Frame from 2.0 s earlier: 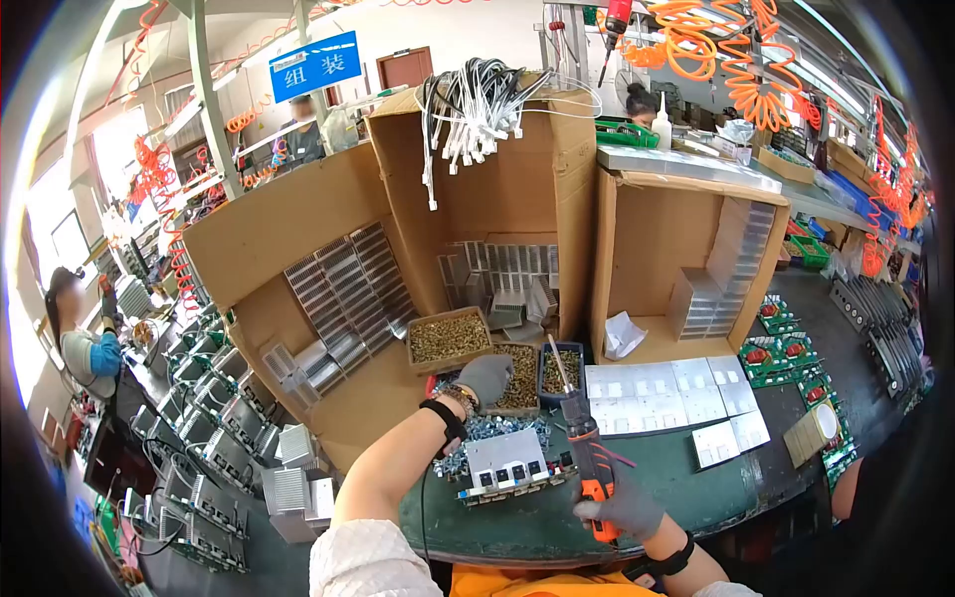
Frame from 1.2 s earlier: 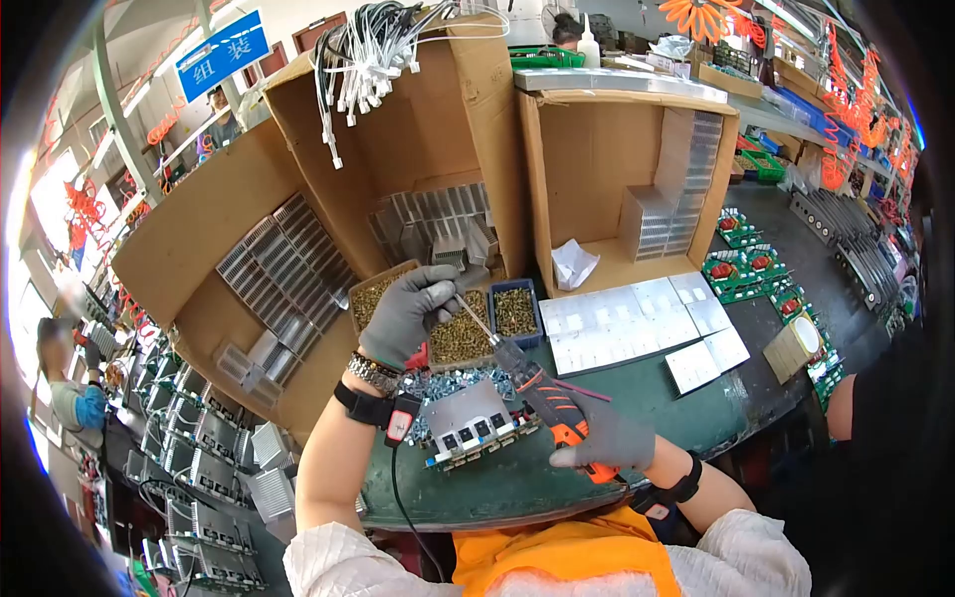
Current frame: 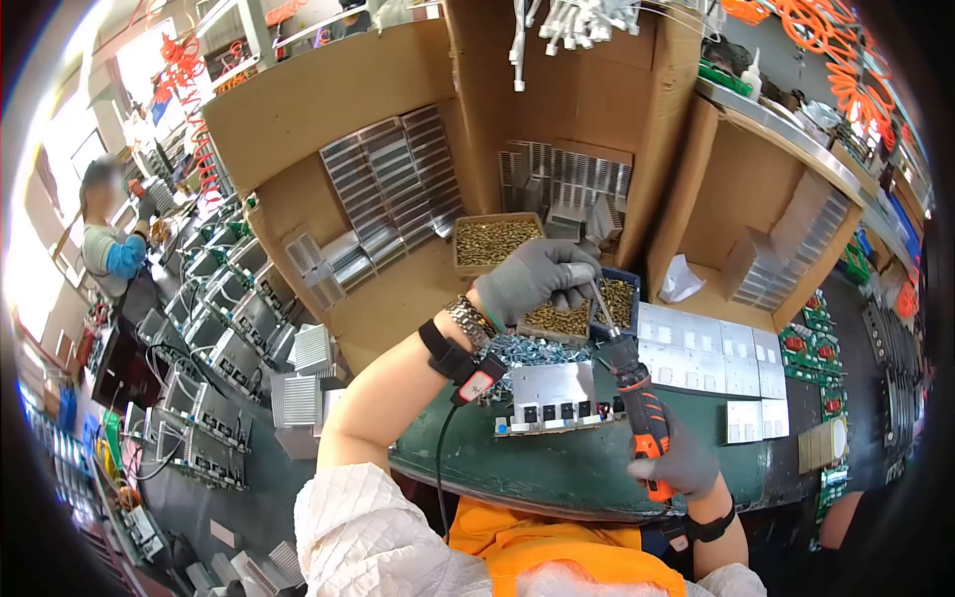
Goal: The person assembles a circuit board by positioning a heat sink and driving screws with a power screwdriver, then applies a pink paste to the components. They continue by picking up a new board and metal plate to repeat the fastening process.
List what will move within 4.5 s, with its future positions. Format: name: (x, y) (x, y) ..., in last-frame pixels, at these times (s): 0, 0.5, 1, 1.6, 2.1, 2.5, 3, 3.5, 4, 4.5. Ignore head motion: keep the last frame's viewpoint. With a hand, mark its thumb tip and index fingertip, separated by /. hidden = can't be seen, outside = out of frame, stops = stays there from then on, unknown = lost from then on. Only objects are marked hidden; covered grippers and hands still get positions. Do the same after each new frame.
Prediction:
orange and black power screwdriver: (643, 413) (647, 410) (648, 414) (651, 424) (652, 431) (658, 432) (657, 429) (659, 425) (657, 422) (662, 516)
narrow aluminium heat sink: hidden hidden (393, 236) (621, 331) (623, 392) (618, 393) (616, 395) (612, 397) (625, 397) (613, 377)
small brass screw: (592, 282) (614, 265) (626, 266) (689, 265) (686, 275) (701, 288) (700, 285) (703, 284) (700, 282) (652, 387)
left hand: (593, 266)/(597, 275) (398, 234)/(396, 235) (401, 245)/(386, 235) (627, 316)/(632, 294) (634, 365)/(637, 354) (632, 374)/(630, 375) (634, 379)/(625, 381) (621, 375)/(620, 371) (617, 440)/(629, 374) (605, 409)/(616, 368)
right hand: (627, 472)/(636, 408) (624, 474)/(640, 417) (621, 477)/(635, 422) (617, 472)/(632, 414) (616, 485)/(628, 431) (627, 482)/(634, 421) (627, 479)/(632, 418) (629, 472)/(634, 414) (634, 463)/(631, 420) (641, 561)/(657, 510)

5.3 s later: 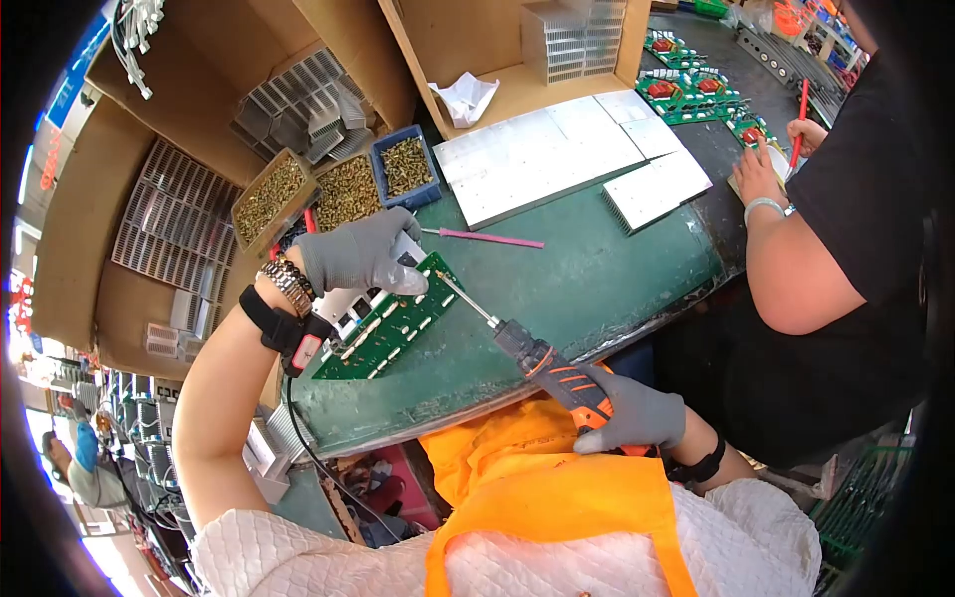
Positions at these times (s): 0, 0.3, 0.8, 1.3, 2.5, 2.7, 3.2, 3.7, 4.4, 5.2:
orange and black power screwdriver: (567, 384) (568, 390) (569, 391) (582, 386) (466, 256) (471, 250) (460, 241) (449, 242) (429, 252) (520, 281)
green circuit board with large heat sink: (379, 319) (380, 320) (379, 322) (384, 331) (359, 327) (364, 334) (361, 326) (358, 322) (359, 319) (369, 318)
narrow aluminium heat sink: (409, 251) (412, 253) (412, 255) (422, 265) (391, 265) (398, 268) (393, 262) (390, 259) (392, 264) (393, 249)
small brass screw: hidden hidden hidden hidden hidden hidden hidden hidden (268, 136) (383, 95)
left hand: (419, 292)/(410, 241) (424, 296)/(412, 241) (428, 295)/(415, 245) (430, 303)/(416, 240) (365, 242)/(361, 188) (273, 197)/(274, 194) (270, 191)/(270, 194) (256, 181)/(257, 182) (246, 122)/(273, 136) (394, 308)/(378, 221)
right hand: (577, 449)/(566, 379) (579, 462)/(561, 385) (582, 458)/(565, 396) (604, 441)/(575, 399) (463, 338)/(443, 257) (462, 330)/(450, 272) (453, 327)/(440, 266) (443, 329)/(429, 258) (433, 330)/(435, 232) (514, 374)/(508, 275)

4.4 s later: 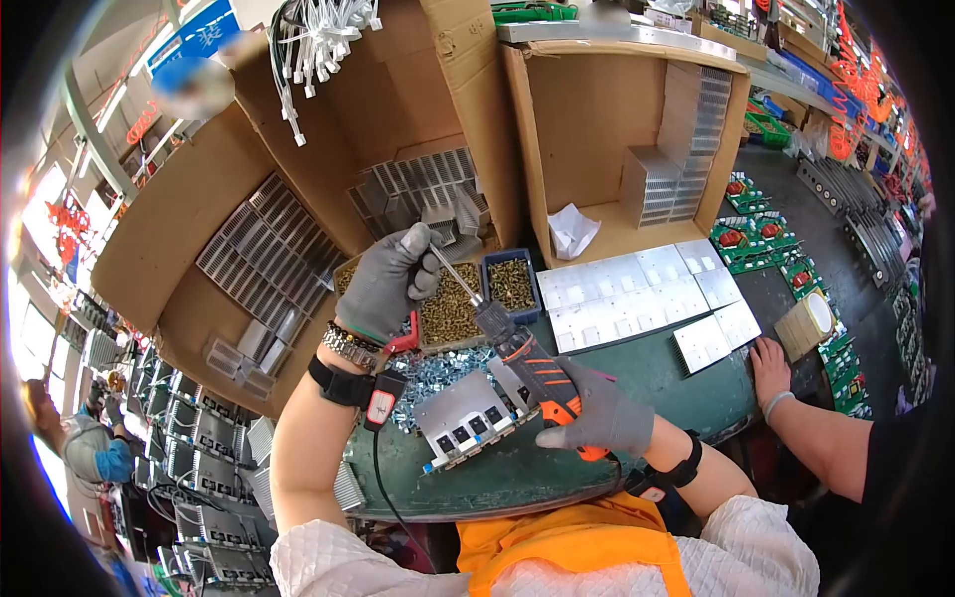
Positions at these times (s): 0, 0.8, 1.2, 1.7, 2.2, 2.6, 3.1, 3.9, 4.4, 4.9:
orange and black power screwdriver: (543, 379) (610, 413) (614, 499) (604, 497) (600, 501) (598, 500) (598, 504) (632, 507) (632, 469) (639, 417)
green circuit board with large heat sink: (472, 419) (474, 419) (476, 416) (480, 418) (480, 418) (478, 416) (478, 421) (477, 424) (489, 436) (501, 451)
narrow aluminium heat sink: (510, 382) (504, 366) (505, 362) (511, 364) (511, 362) (509, 362) (510, 365) (514, 369) (525, 391) (542, 408)
small brass screw: (430, 245) (537, 243) (524, 403) (516, 405) (517, 406) (516, 403) (516, 404) hidden hidden hidden
left hand: (413, 225)/(432, 244) (497, 415)/(491, 336) (516, 394)/(505, 337) (522, 395)/(508, 348) (525, 395)/(508, 359) (523, 396)/(510, 350) (524, 400)/(509, 355) (526, 403)/(506, 342) (477, 406)/(478, 392) (442, 432)/(454, 425)
right hand: (539, 442)/(545, 360) (597, 483)/(600, 407) (619, 553)/(618, 499) (611, 549)/(606, 496) (614, 551)/(592, 517) (616, 551)/(592, 510) (603, 557)/(593, 513) (648, 551)/(626, 517) (644, 495)/(633, 470) (625, 390)/(625, 369)

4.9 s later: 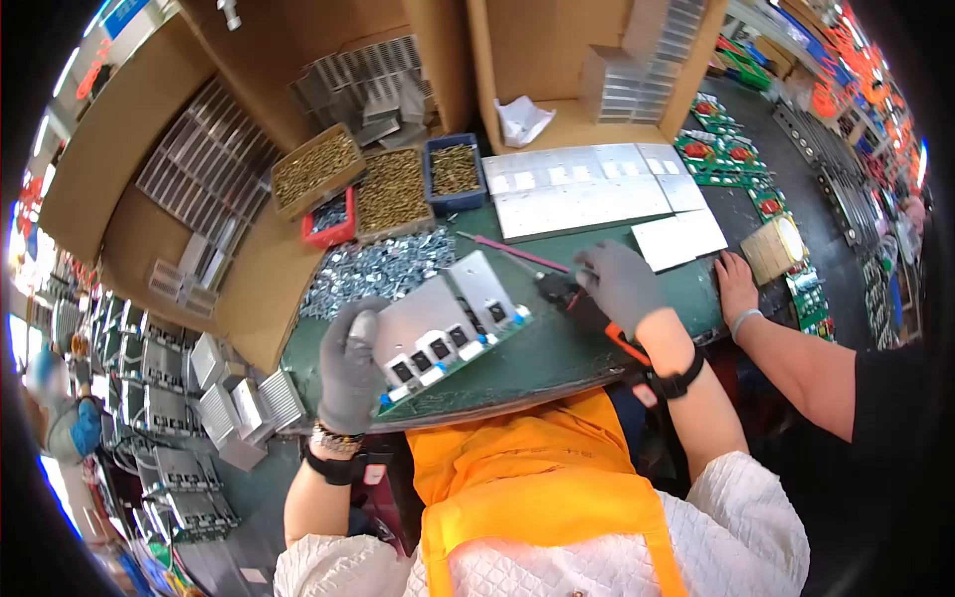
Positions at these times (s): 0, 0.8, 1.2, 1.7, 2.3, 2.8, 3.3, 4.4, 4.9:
green circuit board with large heat sink: (436, 337) (440, 373) (436, 356) stops
narrow aluminium heat sink: (482, 287) (498, 327) (492, 309) (487, 299) stops
thin pink-handled tool: (519, 254) (552, 232) (589, 233) (527, 342) (528, 345) (534, 341) (541, 337) (536, 349) (555, 323)
left hand: (368, 314)/(385, 309) (379, 346)/(389, 323) (369, 329)/(391, 316) (366, 323)/(391, 316) (366, 320)/(392, 316) (366, 319)/(392, 314) (359, 326)/(391, 313) stops
right hand: (579, 279)/(579, 257) (605, 230)/(603, 226) (563, 241)/(568, 242) (453, 356)/(474, 365) (425, 354)/(455, 362) (427, 356)/(446, 354) (427, 354)/(446, 351) (423, 353)/(443, 352) (448, 321)/(455, 328)

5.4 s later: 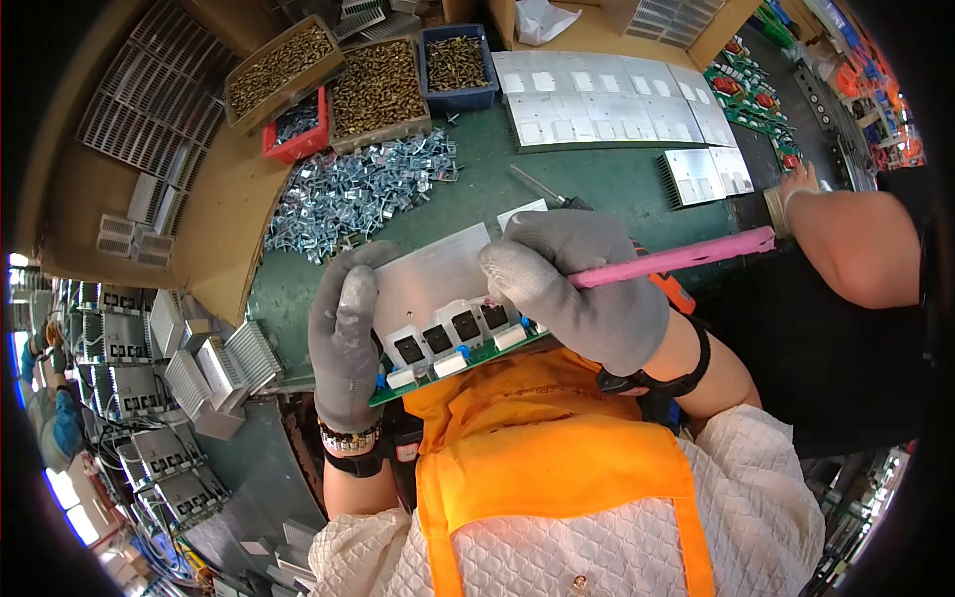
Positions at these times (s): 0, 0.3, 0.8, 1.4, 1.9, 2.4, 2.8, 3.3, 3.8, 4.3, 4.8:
thin pink-handled tool: (642, 267) (611, 299) (597, 294) (634, 277) (638, 295) (629, 300) (640, 303) (566, 332) (567, 338) stops
right hand: (489, 265)/(497, 269) (461, 316)/(475, 318) (450, 316)/(465, 307) (482, 270)/(482, 268) (480, 308)/(498, 301) (475, 312)/(501, 303) (482, 306)/(490, 300) (403, 342)/(435, 339) (409, 356)/(425, 339) (405, 353)/(421, 343) (409, 348)/(422, 345)

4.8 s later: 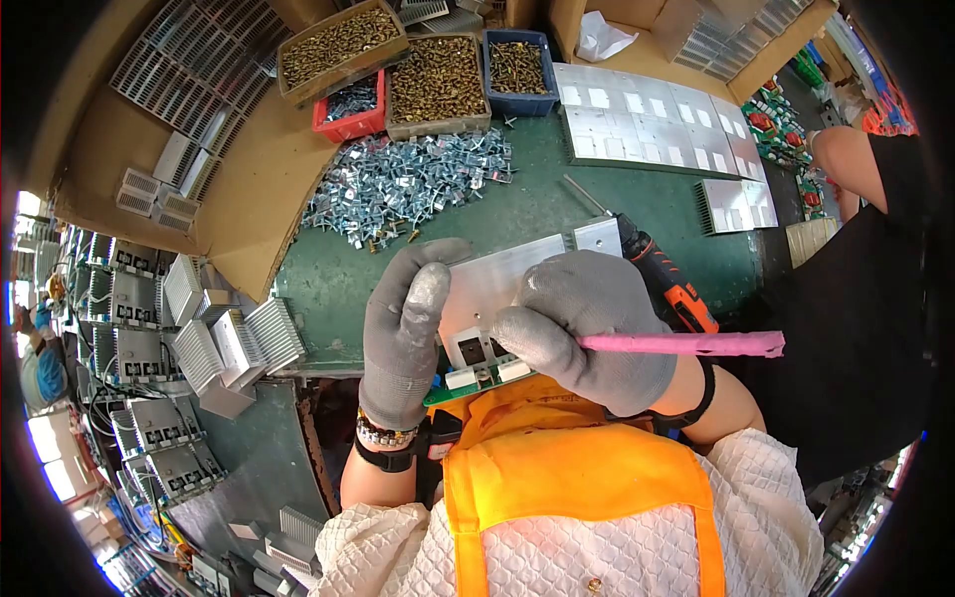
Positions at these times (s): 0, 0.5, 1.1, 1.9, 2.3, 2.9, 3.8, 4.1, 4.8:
green circuit board with large heat sink: (506, 313) (507, 316) (502, 317) (503, 320) (493, 367) (488, 316) (486, 306) (485, 308) (494, 306)
thin pink-handled tool: (649, 343) (668, 330) (658, 335) (595, 338) (610, 310) (609, 316) (562, 338) (552, 347) (575, 320)
left hand: (436, 268)/(461, 255) (436, 267)/(458, 251) (436, 267)/(460, 257) (446, 273)/(469, 241) (510, 417)/(417, 271) (504, 396)/(434, 265) (505, 380)/(434, 258) (507, 379)/(435, 255) (512, 387)/(440, 269)
right hand: (499, 336)/(500, 336) (532, 341)/(524, 332) (525, 362)/(522, 343) (529, 326)/(546, 314) (546, 301)/(526, 280) (502, 358)/(508, 348) (477, 363)/(486, 339) (483, 360)/(486, 341) (490, 368)/(491, 353)

